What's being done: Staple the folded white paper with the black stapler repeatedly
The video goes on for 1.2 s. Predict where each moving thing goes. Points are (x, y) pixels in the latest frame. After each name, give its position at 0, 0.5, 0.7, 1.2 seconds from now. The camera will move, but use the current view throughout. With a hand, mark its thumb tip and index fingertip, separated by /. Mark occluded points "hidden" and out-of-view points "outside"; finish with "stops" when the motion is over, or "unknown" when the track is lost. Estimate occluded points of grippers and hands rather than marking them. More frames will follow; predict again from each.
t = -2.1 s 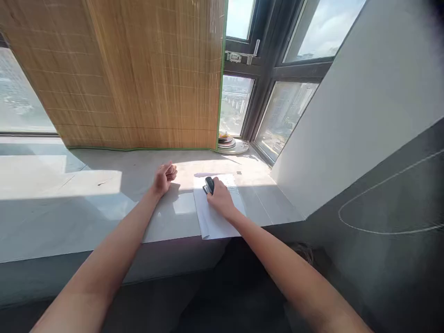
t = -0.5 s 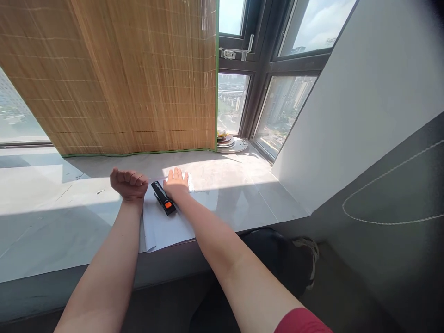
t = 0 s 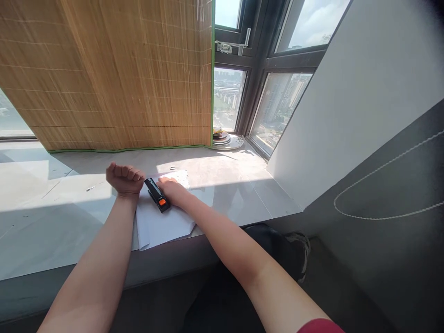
black stapler with orange button: (157, 195) (206, 187) stops
folded white paper: (164, 213) (213, 201) stops
left hand: (114, 158)/(120, 175) (160, 165)/(151, 180) (185, 176)/(184, 184) (188, 190)/(191, 187)
right hand: (162, 188)/(160, 190) (203, 185)/(202, 187) (204, 185)/(203, 187) (200, 184)/(203, 182)

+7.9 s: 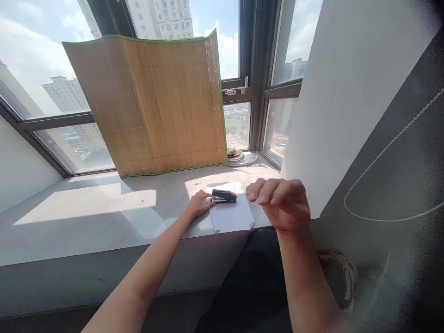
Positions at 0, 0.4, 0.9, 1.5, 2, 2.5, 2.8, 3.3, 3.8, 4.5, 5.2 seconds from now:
black stapler with orange button: (223, 196) (221, 193) (223, 195) (224, 195) (221, 193) (205, 196) (209, 193) (223, 196) stops
left hand: (214, 201)/(214, 197) (212, 202)/(213, 197) (209, 200)/(213, 197) (204, 190)/(209, 191) (193, 186)/(200, 186) (188, 191)/(196, 186) (194, 192)/(197, 184) (204, 190)/(204, 189) (211, 199)/(212, 195) (200, 187)/(197, 200) (196, 184)/(194, 190)
right hand: (247, 186)/(242, 186) (227, 200)/(225, 194) (245, 184)/(238, 190) (237, 187)/(236, 198) (226, 196)/(223, 191) (207, 202)/(202, 203) (218, 196)/(212, 193) (223, 198)/(225, 193) (213, 201)/(207, 201) (248, 185)/(247, 182) (245, 189)/(241, 191)

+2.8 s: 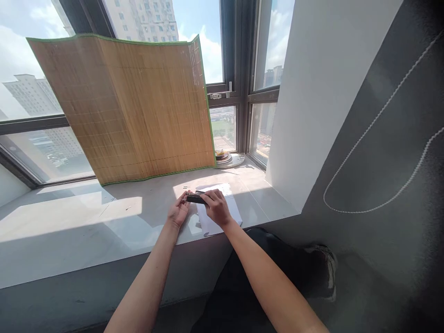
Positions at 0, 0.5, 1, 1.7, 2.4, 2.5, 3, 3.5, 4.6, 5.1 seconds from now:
black stapler with orange button: (196, 198) (211, 200) (212, 199) (212, 199) (212, 199) (212, 199) (212, 199) (211, 198) (213, 201) (213, 201)
left hand: (183, 197)/(185, 189) (192, 195)/(193, 194) (200, 204)/(200, 200) (188, 193)/(185, 206) (185, 189)/(182, 196) (186, 191)/(183, 191) (187, 197)/(186, 200) (187, 199)/(193, 196) stops
right hand: (207, 200)/(200, 198) (212, 202)/(214, 196) (202, 205)/(196, 206) (236, 187)/(235, 185) (234, 191)/(230, 194) (231, 192)/(228, 194) (227, 190)/(222, 192) (206, 204)/(207, 195) unknown

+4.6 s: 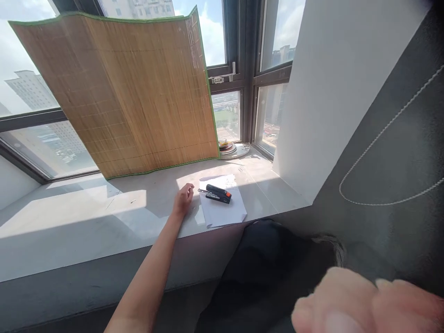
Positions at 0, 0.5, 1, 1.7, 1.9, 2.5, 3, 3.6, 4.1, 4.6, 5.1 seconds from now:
black stapler with orange button: (218, 193) (218, 193) (218, 193) (212, 195) (212, 195) (213, 196) (223, 194) (209, 200) (252, 189) (246, 185) (244, 187)
left hand: (191, 190)/(194, 189) (192, 191)/(195, 190) (194, 189)/(196, 185) (199, 194)/(201, 193) (199, 196)/(202, 195) (202, 197)/(203, 197) (205, 201)/(207, 201) (203, 200)/(201, 197) (207, 201)/(210, 199) (206, 203)/(208, 201) (233, 206)/(239, 196)

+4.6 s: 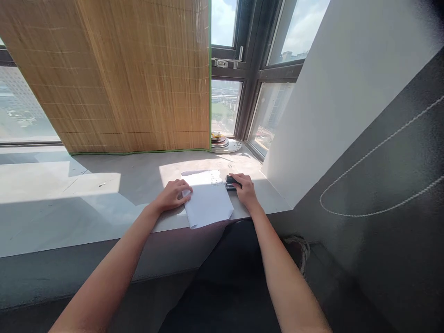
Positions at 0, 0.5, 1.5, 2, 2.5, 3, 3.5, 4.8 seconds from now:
black stapler with orange button: (233, 182) (232, 183) (232, 183) (230, 184) (231, 185) (239, 180) (239, 180) (236, 194)
folded white paper: (207, 199) (206, 200) (206, 199) (206, 199) (206, 199) (206, 199) (206, 199) (237, 199)
left hand: (189, 196)/(191, 194) (217, 202)/(225, 192) (219, 202)/(229, 191) (219, 202)/(229, 191) (219, 202)/(229, 191) (220, 201)/(227, 192) (167, 181)/(169, 177) (167, 183)/(169, 178)
right hand: (234, 184)/(227, 174) (235, 184)/(226, 177) (236, 184)/(226, 178) (235, 184)/(225, 179) (235, 188)/(222, 183) (246, 182)/(240, 171) (245, 184)/(243, 175) (228, 176)/(225, 169)

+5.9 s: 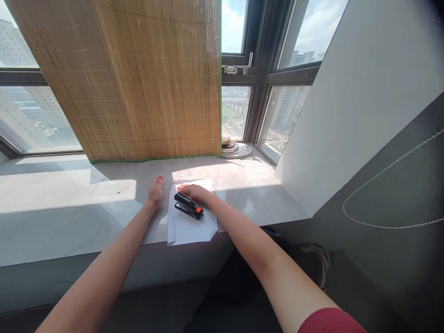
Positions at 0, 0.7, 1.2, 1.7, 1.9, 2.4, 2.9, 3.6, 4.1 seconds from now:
black stapler with orange button: (188, 205) (217, 203) (215, 202) (211, 197) (214, 197) (217, 197) (217, 197) (204, 189) (197, 195)
folded white paper: (192, 214) (220, 210) (224, 212) stops
left hand: (161, 177)/(163, 178) (192, 192)/(197, 189) (198, 192)/(202, 191) (198, 190)/(201, 189) (199, 190)/(202, 189) (196, 189)/(201, 190) (193, 186)/(197, 189) (178, 179)/(195, 182) (181, 183)/(193, 184)
right hand: (182, 196)/(179, 200) (209, 189)/(202, 189) (210, 200)/(210, 190) (214, 199)/(207, 192) (215, 195)/(212, 189) (234, 187)/(232, 198) (232, 186)/(234, 199) (211, 194)/(205, 190) (205, 200)/(195, 200)

